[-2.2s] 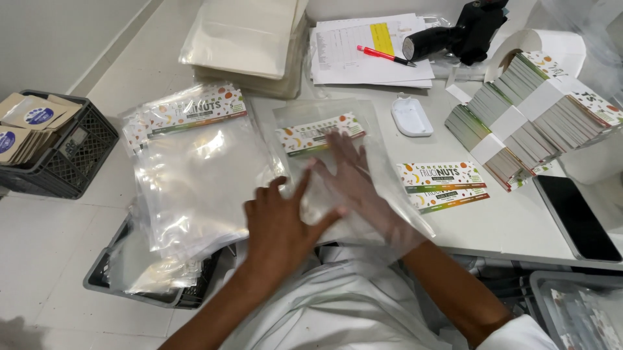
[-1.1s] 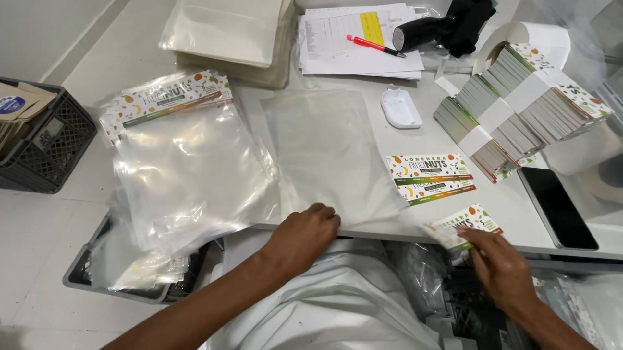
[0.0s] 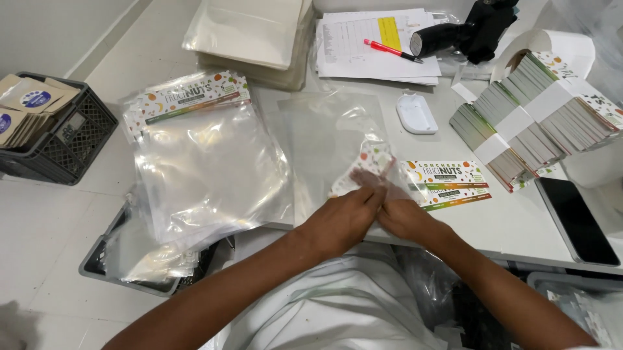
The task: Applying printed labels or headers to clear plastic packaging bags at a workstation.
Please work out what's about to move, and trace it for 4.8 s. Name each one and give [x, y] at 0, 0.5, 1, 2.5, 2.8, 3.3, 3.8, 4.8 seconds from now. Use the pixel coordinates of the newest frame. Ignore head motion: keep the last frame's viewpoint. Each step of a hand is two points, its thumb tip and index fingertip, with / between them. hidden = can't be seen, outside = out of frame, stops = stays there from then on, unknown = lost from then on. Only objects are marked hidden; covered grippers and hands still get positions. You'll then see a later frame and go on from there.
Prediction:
clear plastic bag: [346, 163] [349, 170] [350, 175] [211, 160] [211, 160] [211, 160] [211, 160] hidden
printed FruciNuts label: [365, 173] [330, 136] [330, 128] [192, 96] [192, 96] [192, 96] [192, 96] hidden
clear plastic bag: hidden hidden hidden [345, 159] [346, 162] [343, 166] [345, 165] [223, 164]
printed FruciNuts label: hidden hidden hidden [461, 222] [486, 216] [362, 217] [342, 131] [201, 94]
left hand: [367, 213]/[382, 196] [380, 218]/[394, 203] [382, 235]/[368, 196] [318, 232]/[327, 230] [352, 215]/[331, 210] [350, 201]/[360, 194] [377, 204]/[386, 195] [207, 162]/[172, 108]
right hand: [363, 193]/[355, 182] [336, 149]/[324, 129] [318, 150]/[339, 126] [470, 250]/[470, 231] [483, 231]/[483, 220] [388, 233]/[361, 220] [350, 154]/[344, 137] [371, 258]/[371, 216]

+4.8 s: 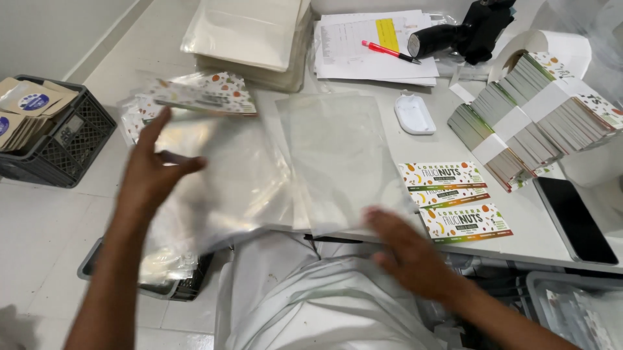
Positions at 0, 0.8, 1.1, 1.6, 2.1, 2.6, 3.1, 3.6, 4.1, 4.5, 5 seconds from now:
clear plastic bag: [343, 163] [343, 161] [343, 165] [349, 168] [348, 169] [241, 157] [217, 164] [211, 161] stops
printed FruciNuts label: [466, 222] [419, 293] [379, 243] [342, 133] [334, 125] [232, 87] [191, 98] [185, 97] stops
printed FruciNuts label: hidden hidden hidden hidden hidden hidden [461, 209] [462, 267] [372, 224] [345, 141] [335, 128]
left hand: [206, 164]/[171, 110] [333, 219]/[333, 230] [359, 222]/[347, 209] [381, 210]/[397, 195] [385, 238]/[378, 200] [242, 166]/[201, 111] [236, 166]/[210, 130] [336, 225]/[343, 232] [358, 213]/[366, 201] [386, 212]/[397, 203] [387, 224]/[396, 213]
right hand: [371, 259]/[370, 217] [410, 299]/[393, 270] [383, 257]/[364, 234] [341, 167]/[335, 141] [318, 153]/[340, 124] [324, 238]/[320, 200] [442, 254]/[455, 211] [460, 281]/[462, 256] [386, 236]/[372, 223] [370, 151]/[355, 138] [326, 146]/[337, 123]

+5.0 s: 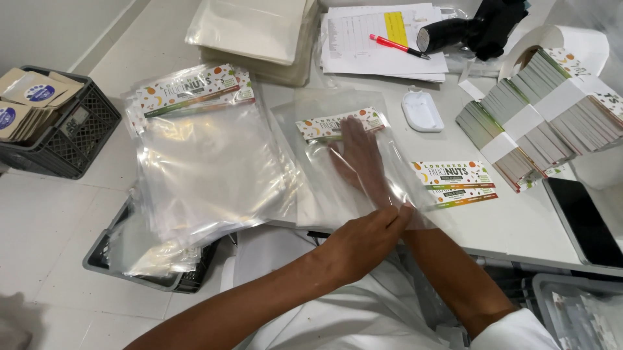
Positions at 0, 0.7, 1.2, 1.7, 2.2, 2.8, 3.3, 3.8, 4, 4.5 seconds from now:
clear plastic bag: [355, 170] [228, 146] [220, 159] [216, 161] [216, 161] [216, 161] [216, 161] hidden hidden hidden
printed FruciNuts label: [341, 124] [207, 72] [188, 101] [185, 103] [185, 103] [185, 103] [185, 103] hidden hidden hidden
clear plastic bag: hidden [352, 159] [352, 159] [353, 159] [350, 163] [359, 173] [364, 181] [215, 154] [213, 156] [216, 165]
printed FruciNuts label: hidden hidden [470, 217] [484, 235] [390, 248] [348, 127] [339, 123] [186, 82] [183, 95] [187, 106]
printed FruciNuts label: hidden hidden [459, 190] [459, 190] [459, 190] [459, 190] [459, 190] [459, 190] [463, 204] [478, 267]
left hand: [392, 225]/[402, 213] [225, 149]/[181, 95] [251, 154]/[223, 122] [351, 222]/[347, 227] [367, 214]/[372, 202] [395, 214]/[409, 202] [373, 211]/[348, 172] [193, 163]/[155, 111] [199, 164]/[155, 117] [340, 230]/[350, 240]
right hand: [331, 142]/[342, 120] [361, 232]/[352, 197] [459, 263]/[473, 221] [489, 249]/[483, 233] [397, 253]/[386, 237] [337, 160]/[337, 136] [323, 148]/[345, 124] [408, 218]/[408, 183] [439, 242]/[450, 191] [494, 273]/[467, 244]

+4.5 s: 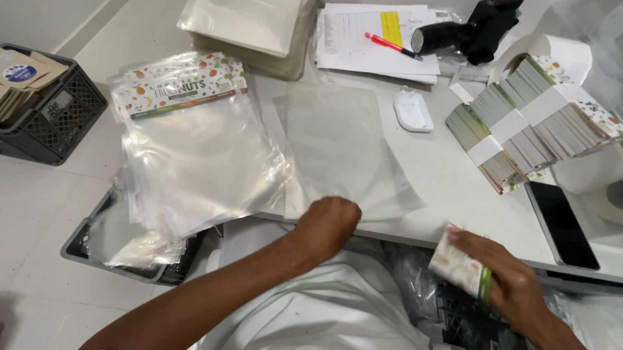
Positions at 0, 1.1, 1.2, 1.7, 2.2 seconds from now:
clear plastic bag: [346, 154] [362, 164] [363, 168] [363, 172] [251, 163]
printed FruciNuts label: [461, 264] [353, 150] [348, 129] [341, 124] [222, 83]
left hand: [329, 226]/[338, 236] [379, 208]/[393, 194] [389, 216]/[403, 201] [391, 227]/[367, 195] [188, 111]/[195, 115]
right hand: [476, 271]/[452, 242] [364, 169]/[350, 153] [360, 161]/[349, 142] [330, 143]/[340, 130] [270, 243]/[275, 189]

